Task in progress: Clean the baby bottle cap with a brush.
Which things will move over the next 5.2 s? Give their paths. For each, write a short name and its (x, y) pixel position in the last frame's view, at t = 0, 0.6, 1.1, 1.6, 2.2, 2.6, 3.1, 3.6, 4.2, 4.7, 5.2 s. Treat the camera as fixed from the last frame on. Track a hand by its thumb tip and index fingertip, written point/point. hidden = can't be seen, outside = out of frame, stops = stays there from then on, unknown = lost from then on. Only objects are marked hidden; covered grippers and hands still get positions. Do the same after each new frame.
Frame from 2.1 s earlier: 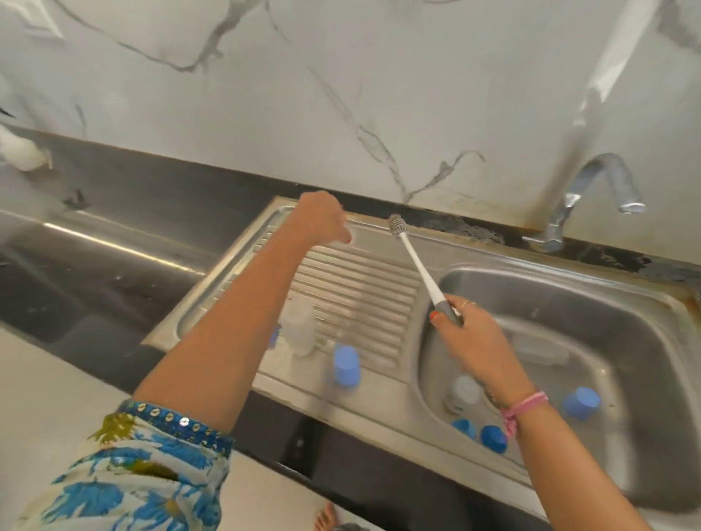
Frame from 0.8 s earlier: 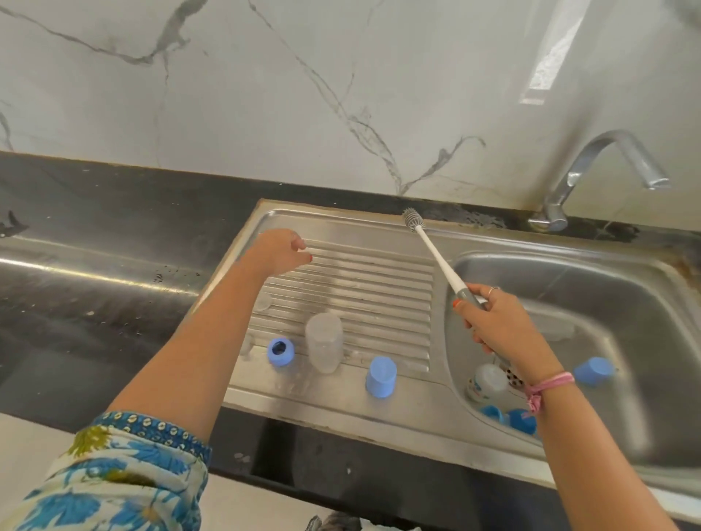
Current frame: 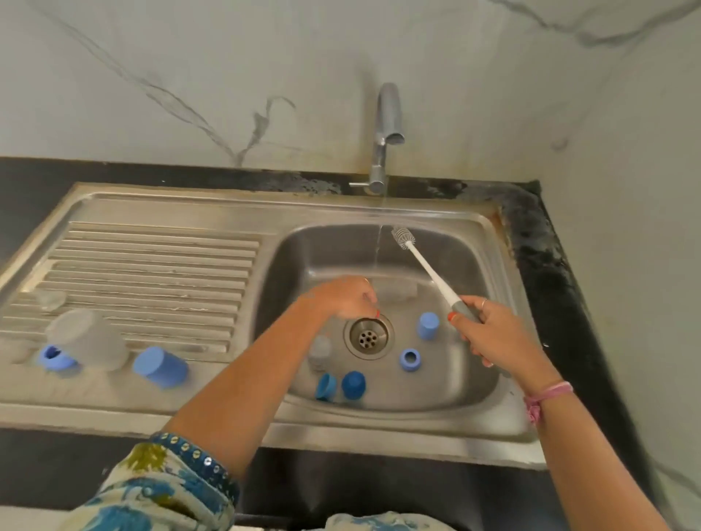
white and grey bottle brush: (444, 288) (454, 288) (437, 280) (425, 274) (425, 273) (424, 277) (420, 276) (421, 277) (415, 277) (422, 273) (425, 275)
light blue bottle collar ring: (410, 359) (414, 358) (367, 238) (371, 216) (386, 212) (382, 205) (386, 210) (382, 202) (385, 198) (392, 196) (395, 203)
left hand: (378, 313)/(373, 304) (405, 359)/(402, 343) (365, 234)/(375, 245) (367, 222)/(374, 222) (392, 195)/(389, 210) (380, 195)/(387, 204) (398, 192)/(388, 209) (395, 182)/(392, 191) (396, 174)/(398, 190) (396, 181)/(397, 198) (404, 183)/(401, 201)
right hand: (450, 313)/(447, 303) (463, 307)/(458, 298) (450, 307)/(448, 286) (449, 316)/(448, 279) (444, 306)/(447, 283) (435, 296)/(425, 294) (430, 311)/(429, 288) (433, 298)/(408, 294) (421, 298)/(403, 296) (426, 295)/(413, 291) (430, 305)/(420, 297)

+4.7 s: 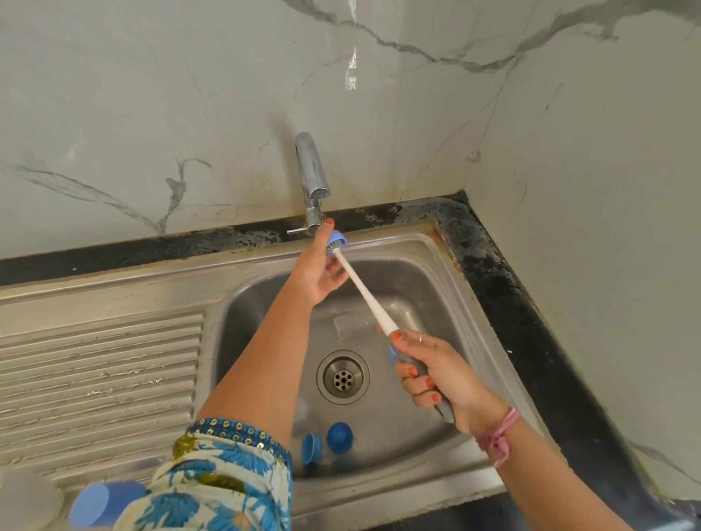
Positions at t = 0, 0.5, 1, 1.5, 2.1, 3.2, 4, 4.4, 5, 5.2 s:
white and grey bottle brush: (382, 317) (385, 318) (413, 297) (376, 311) (366, 304) (360, 319) (365, 306) (371, 306) (374, 313) (376, 319)
light blue bottle collar ring: (335, 241) (339, 247) (332, 247) (316, 245) (313, 246) (306, 256) (309, 257) (320, 259) (315, 255) (307, 252)
left hand: (336, 226)/(340, 241) (344, 226)/(345, 243) (329, 237)/(332, 243) (324, 245)/(316, 240) (320, 246)/(313, 241) (298, 243)/(309, 249) (310, 256)/(312, 251) (317, 259)/(313, 245) (317, 260)/(315, 253) (312, 255)/(302, 249)
right hand: (391, 340)/(377, 337) (397, 348)/(386, 340) (424, 322)/(417, 300) (384, 341)/(384, 301) (374, 330)/(372, 296) (369, 349)/(367, 306) (375, 331)/(372, 295) (382, 331)/(378, 293) (387, 343)/(382, 302) (388, 353)/(381, 311)

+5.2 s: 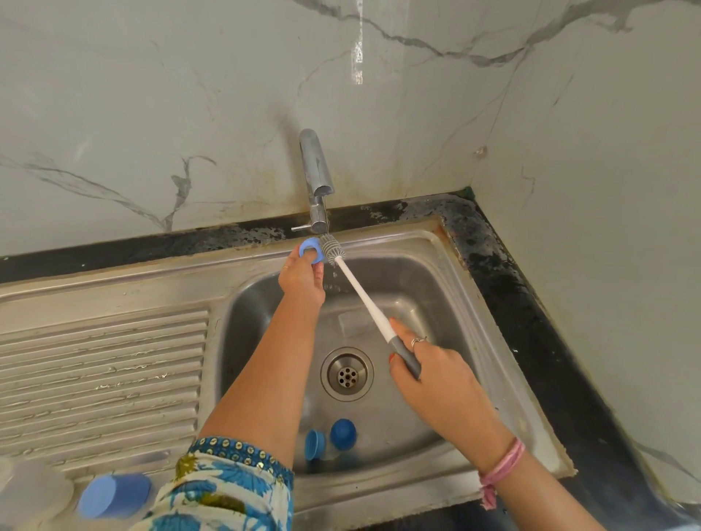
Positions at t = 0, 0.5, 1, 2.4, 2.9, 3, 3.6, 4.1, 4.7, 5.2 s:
white and grey bottle brush: (379, 317) (384, 318) (385, 319) (392, 316) (395, 310) (397, 311) (411, 301) (396, 299) (402, 293) (379, 303)
light blue bottle collar ring: (311, 250) (309, 247) (314, 249) (322, 261) (329, 255) (329, 257) (326, 249) (337, 255) (323, 248) (315, 235)
left hand: (316, 252)/(307, 246) (309, 250)/(300, 243) (307, 254)/(308, 241) (328, 266)/(319, 258) (324, 251)/(332, 243) (318, 239)/(334, 242) (329, 233)/(336, 238) (334, 240)/(338, 247) (324, 223)/(331, 226) (319, 211)/(322, 225)
right hand: (391, 351)/(385, 309) (395, 353)/(393, 310) (398, 361)/(393, 319) (403, 339)/(399, 314) (407, 333)/(403, 309) (409, 333)/(404, 308) (424, 323)/(415, 296) (407, 321)/(398, 298) (430, 318)/(411, 278) (399, 335)/(387, 298)

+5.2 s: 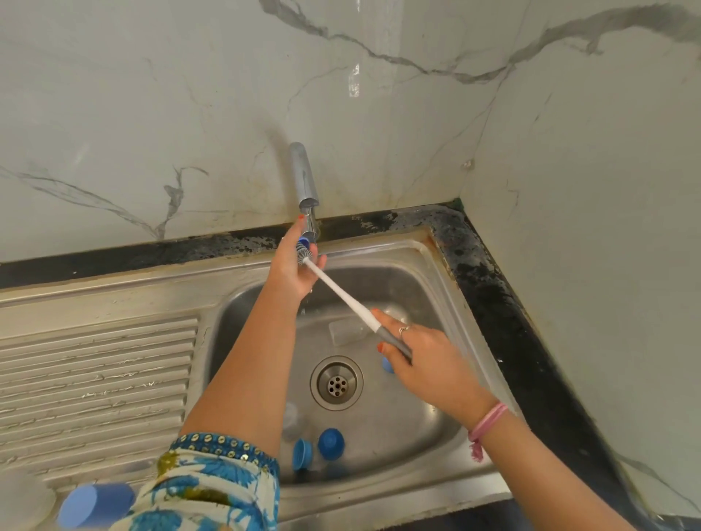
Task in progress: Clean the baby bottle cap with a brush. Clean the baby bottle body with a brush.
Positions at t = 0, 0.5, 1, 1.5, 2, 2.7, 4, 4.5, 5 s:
white and grey bottle brush: (364, 313) (370, 318) (362, 318) (364, 320) (409, 305) (386, 297) (192, 354) (75, 369) (103, 367)
light blue bottle collar ring: (303, 245) (316, 256) (308, 254) (316, 255) (302, 258) (315, 247) (120, 342) (8, 413) (14, 431)
chrome faucet lever: (291, 237) (291, 237) (291, 237) (291, 237) (291, 237) (303, 227) (309, 227) stops
left hand: (308, 222)/(310, 235) (320, 225)/(323, 243) (315, 231)/(318, 242) (323, 235)/(325, 245) (309, 249)/(307, 247) (342, 242)/(310, 221) (140, 357)/(120, 338) (5, 434)/(11, 398) (17, 415)/(27, 369)
right hand: (383, 345)/(371, 308) (385, 354)/(379, 313) (379, 354)/(371, 311) (382, 358)/(372, 320) (414, 331)/(407, 305) (389, 317)/(388, 295) (195, 380)/(201, 359) (83, 392)/(84, 377) (108, 391)/(117, 372)

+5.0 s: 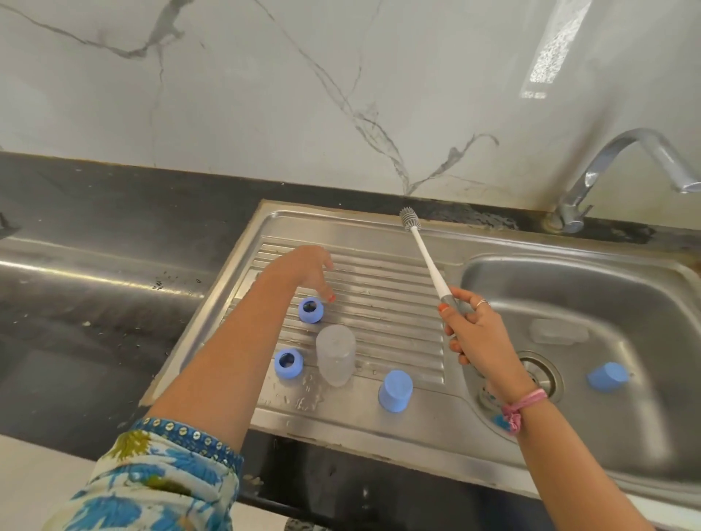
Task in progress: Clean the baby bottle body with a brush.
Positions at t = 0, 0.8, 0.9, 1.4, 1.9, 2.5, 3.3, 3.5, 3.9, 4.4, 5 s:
white and grey bottle brush: (438, 281) (661, 368) (697, 380) outside (700, 350) outside outside outside outside outside outside
small clear baby bottle body: (560, 332) (560, 332) (560, 332) (560, 332) (566, 330) (593, 274) (571, 262) (568, 278) (573, 269) (577, 269) (566, 268)
chrome faucet lever: (583, 212) (583, 212) (583, 212) (583, 212) (583, 212) (583, 212) (564, 221) stops
left hand: (333, 298)/(329, 266) (554, 320)/(533, 302) (579, 331)/(560, 317) (615, 349)/(597, 331) (562, 350)/(554, 313) (587, 302)/(579, 256) (573, 290)/(560, 247) (562, 303)/(557, 265) (574, 293)/(561, 255) (579, 284)/(563, 262) (558, 259)/(552, 259)
right hand: (443, 302)/(443, 290) (674, 393)/(666, 379) outside outside outside outside outside outside outside outside outside

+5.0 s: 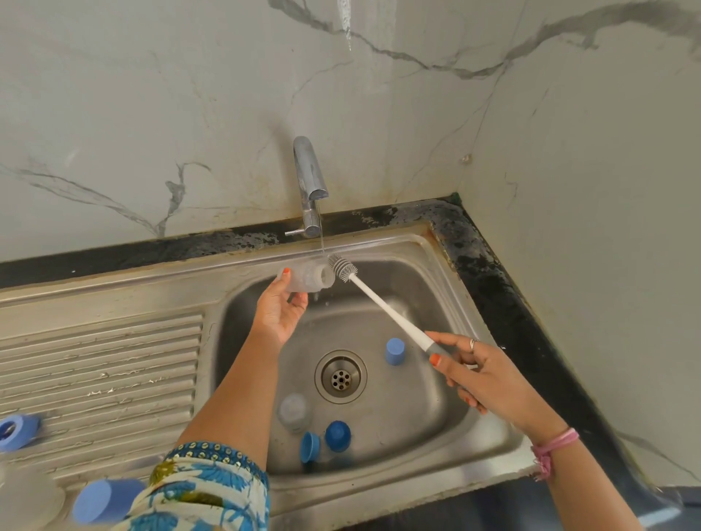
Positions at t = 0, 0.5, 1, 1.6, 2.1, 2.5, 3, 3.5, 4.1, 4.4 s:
white and grey bottle brush: (411, 330) (409, 340) (371, 318) (384, 309) (377, 310) (389, 312) (375, 316) (368, 314) (380, 315) (385, 316)
small clear baby bottle body: (308, 276) (314, 280) (323, 266) (327, 273) (316, 248) (336, 270) (318, 258) (310, 255) (317, 254) (318, 258)
left hand: (293, 271)/(294, 271) (302, 263)/(298, 265) (322, 240)/(322, 248) (330, 250)/(324, 261) (305, 236)/(319, 242) (333, 248)/(328, 249) (310, 229)/(320, 244) (301, 233)/(307, 241) (313, 232)/(312, 239) (314, 237)/(312, 243)
right hand: (434, 357)/(424, 333) (435, 366)/(420, 337) (392, 332)/(380, 337) (413, 325)/(392, 291) (399, 327)/(383, 327) (410, 332)/(397, 299) (391, 333)/(376, 332) (386, 331)/(369, 323) (400, 327)/(385, 320) (402, 330)/(389, 317)

